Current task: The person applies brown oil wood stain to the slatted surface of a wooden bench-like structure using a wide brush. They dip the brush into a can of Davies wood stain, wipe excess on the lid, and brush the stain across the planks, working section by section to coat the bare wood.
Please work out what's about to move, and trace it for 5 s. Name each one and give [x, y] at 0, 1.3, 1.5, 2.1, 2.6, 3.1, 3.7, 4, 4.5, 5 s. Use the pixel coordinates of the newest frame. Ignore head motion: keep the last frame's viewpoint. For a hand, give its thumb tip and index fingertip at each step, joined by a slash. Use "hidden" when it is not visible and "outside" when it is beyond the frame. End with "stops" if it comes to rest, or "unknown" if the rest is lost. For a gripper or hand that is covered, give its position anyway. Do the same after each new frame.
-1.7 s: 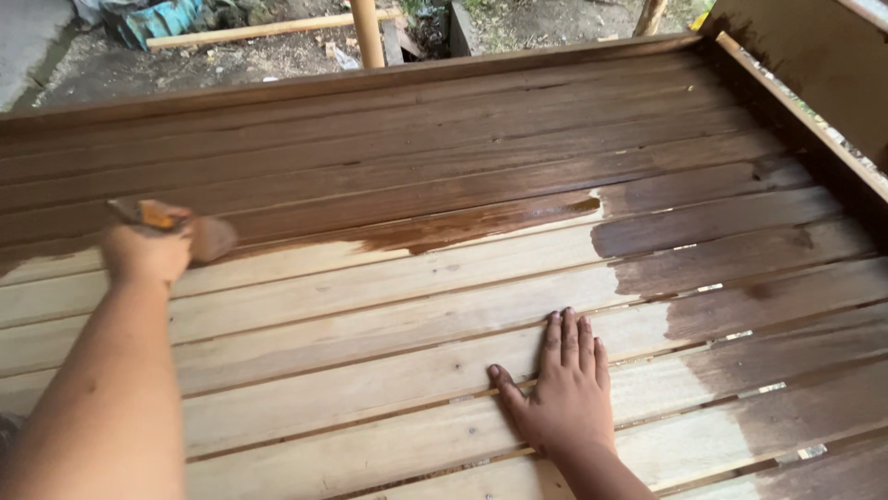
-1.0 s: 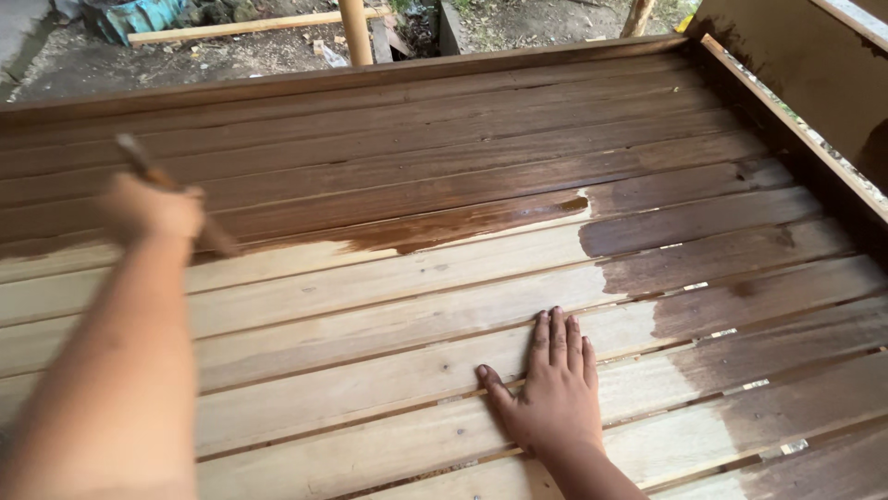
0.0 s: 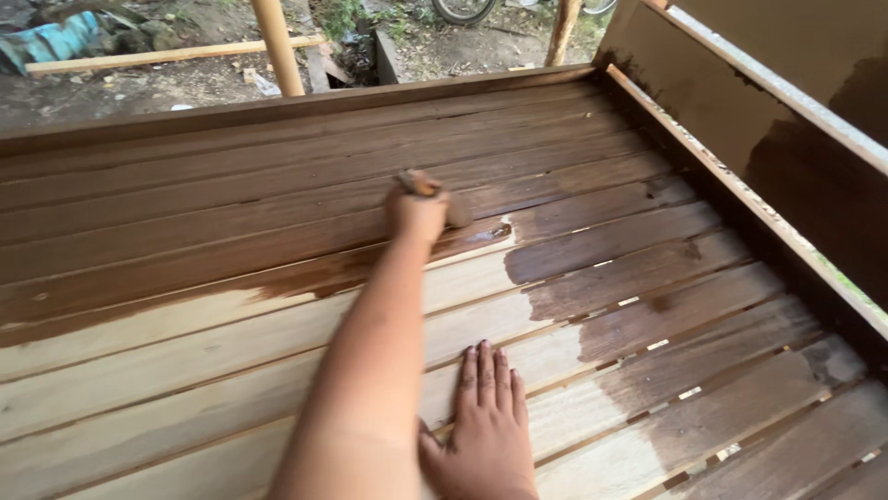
wide paintbrush with orange handle: [433, 194] [434, 218] [250, 261] [515, 197] [285, 266] [557, 210] [222, 292] [343, 254] [553, 198] [166, 288]
left hand: [444, 195]/[438, 191] [454, 209]/[451, 203] [265, 255]/[263, 249] [517, 197]/[505, 195] [301, 268]/[296, 262] [565, 222]/[563, 211] [235, 301]/[234, 287] [361, 261]/[352, 245] [565, 198]/[556, 191] [183, 281]/[175, 267]
right hand: [421, 413]/[480, 344] [450, 425]/[507, 358] [448, 419]/[510, 349] [461, 419]/[508, 351] [449, 424]/[512, 353] [455, 425]/[509, 351] [451, 420]/[516, 349] [450, 421]/[517, 351] [486, 425]/[505, 371] [436, 420]/[500, 353]

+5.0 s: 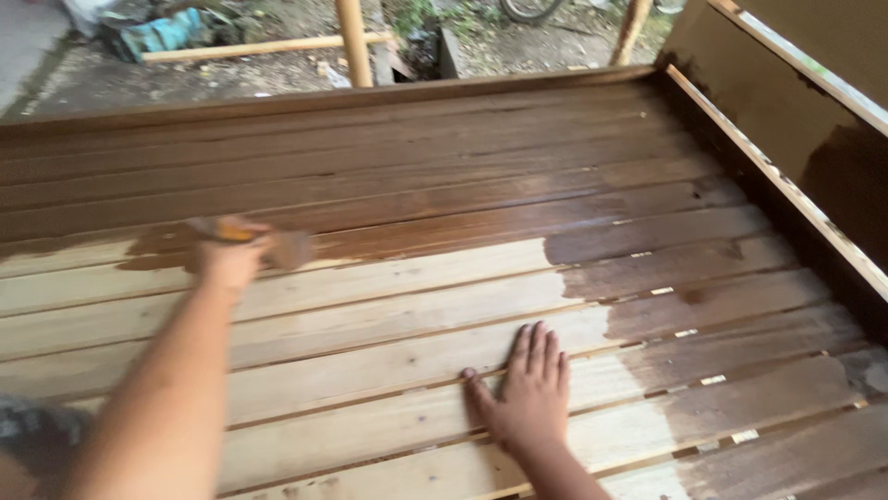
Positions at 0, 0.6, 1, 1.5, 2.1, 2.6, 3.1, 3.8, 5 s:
wide paintbrush with orange handle: [257, 239] [444, 217] [290, 245] [289, 258] [235, 243] [324, 232] [306, 239] [272, 228] [213, 260]
left hand: [270, 235]/[264, 223] [435, 228]/[437, 217] [308, 238]/[302, 228] [293, 259]/[290, 251] [252, 269]/[258, 245] [313, 246]/[313, 247] [320, 258]/[332, 238] [256, 225]/[274, 230] [238, 248]/[233, 247]
right hand: [465, 371]/[528, 322] [436, 377]/[502, 323] [435, 374]/[503, 322] [434, 373]/[503, 321] [434, 374]/[504, 321] [436, 376]/[505, 323] [436, 375]/[506, 321] [434, 376]/[504, 322] [473, 383]/[526, 328]

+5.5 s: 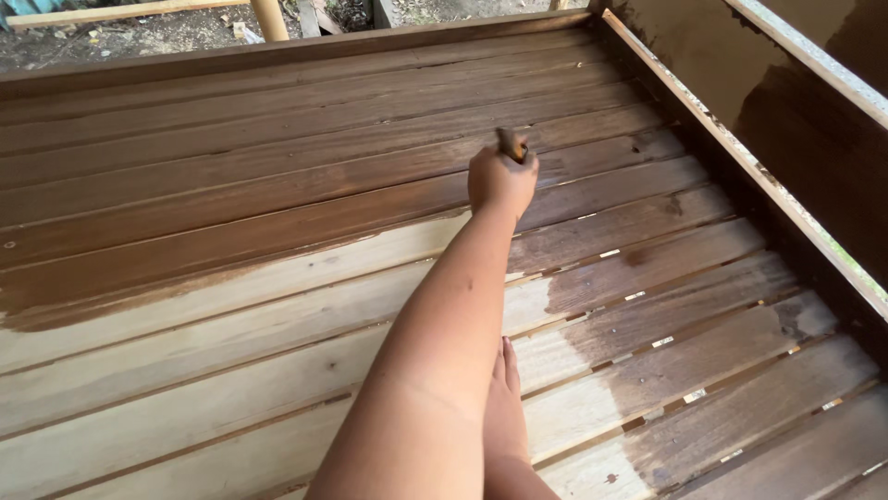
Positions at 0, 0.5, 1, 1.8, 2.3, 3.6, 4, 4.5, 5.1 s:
wide paintbrush with orange handle: [516, 150] [165, 242] outside outside [113, 337] outside [339, 239] [87, 305] [425, 211]
left hand: [524, 155]/[517, 149] [194, 225]/[178, 215] outside outside [133, 329]/[126, 305] [5, 302]/outside [354, 237]/[341, 228] [115, 292]/[107, 269] [435, 206]/[429, 198]
right hand: [441, 387]/[459, 335] [418, 363]/[473, 303] [441, 443]/[483, 373] [452, 491]/[499, 419] [414, 363]/[462, 308] [401, 363]/[458, 303] [404, 360]/[459, 299] [404, 363]/[461, 302] [408, 373]/[456, 310]

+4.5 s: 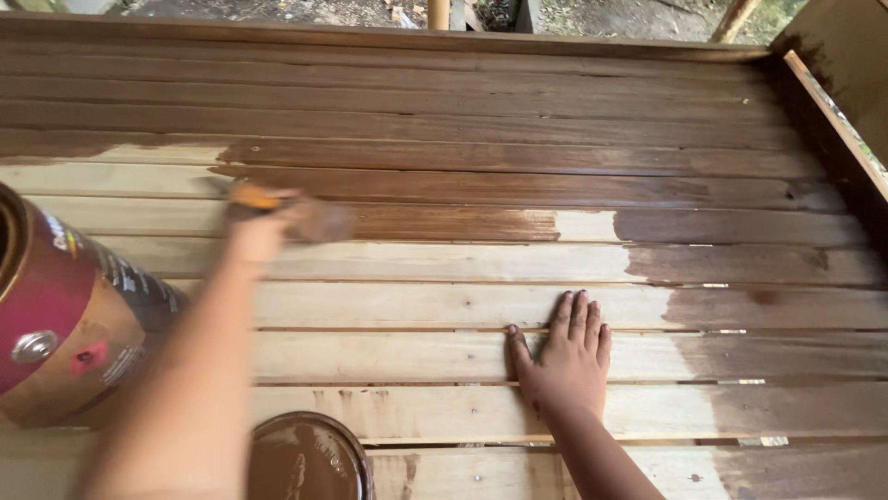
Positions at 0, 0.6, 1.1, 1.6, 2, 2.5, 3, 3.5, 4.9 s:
wide paintbrush with orange handle: [284, 211] [555, 205] [381, 211] [571, 205] [466, 215] [520, 201] [549, 205] [414, 222] [407, 206]
left hand: [304, 207]/[302, 187] [566, 204]/[562, 195] [398, 217]/[396, 194] [593, 214]/[587, 200] [479, 224]/[475, 204] [542, 206]/[540, 191] [562, 204]/[553, 206] [411, 211]/[402, 205] [414, 198]/[415, 196]

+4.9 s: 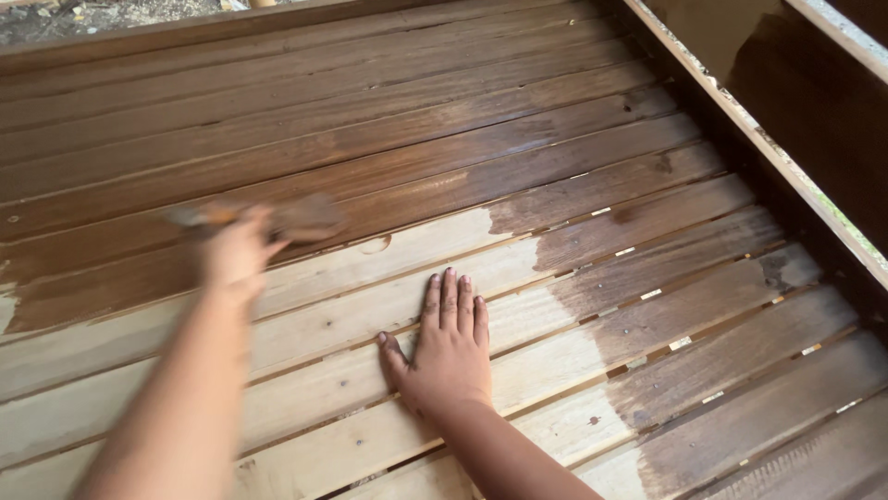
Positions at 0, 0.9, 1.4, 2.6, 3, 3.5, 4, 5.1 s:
wide paintbrush with orange handle: [257, 219] [177, 239] [466, 146] [229, 238] [366, 193] [24, 294] [262, 257] [351, 193]
left hand: [261, 208]/[263, 206] [168, 228]/[173, 232] [483, 146]/[457, 138] [243, 238]/[224, 220] [388, 189]/[376, 179] [43, 296]/[31, 277] [295, 239]/[292, 228] [369, 176]/[359, 173]
right hand: [384, 334]/[442, 275] [384, 331]/[443, 273] [405, 345]/[435, 284] [391, 324]/[445, 266] [400, 320]/[451, 261] [401, 318]/[452, 258] [401, 317]/[453, 256] [408, 321]/[456, 261]

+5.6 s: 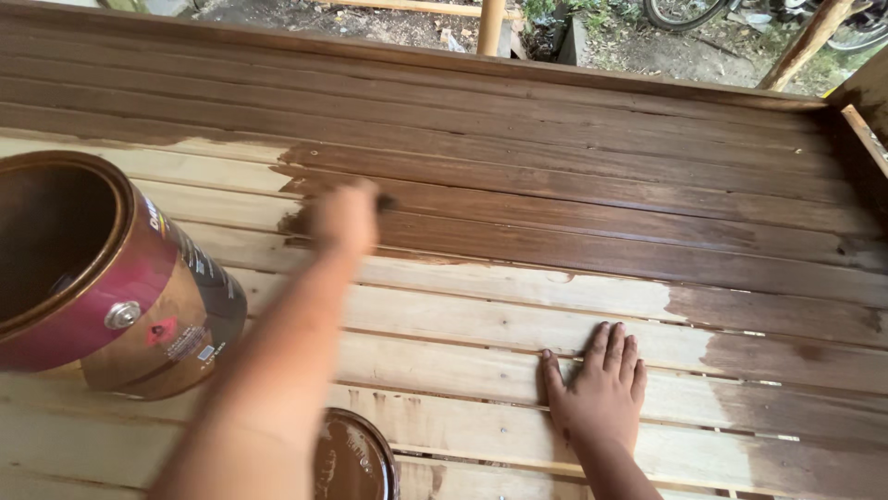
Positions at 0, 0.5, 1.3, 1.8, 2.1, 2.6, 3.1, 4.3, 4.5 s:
wide paintbrush with orange handle: [354, 208] [487, 211] [259, 447] [262, 422] [329, 281] [539, 265] [442, 258] [793, 319] [793, 341]
left hand: [364, 198]/[372, 196] [518, 210]/[509, 190] [285, 441]/[286, 421] [283, 419]/[286, 401] [349, 277]/[346, 261] [557, 265]/[545, 249] [458, 261]/[453, 253] [827, 315]/[802, 306] [815, 337]/[793, 323]
right hand: [546, 354]/[611, 321] [544, 352]/[607, 321] [550, 475]/[603, 420] [560, 468]/[616, 420] [565, 419]/[623, 381] [554, 388]/[630, 360] [555, 387]/[631, 358] [545, 389]/[620, 362] [543, 388]/[643, 375]

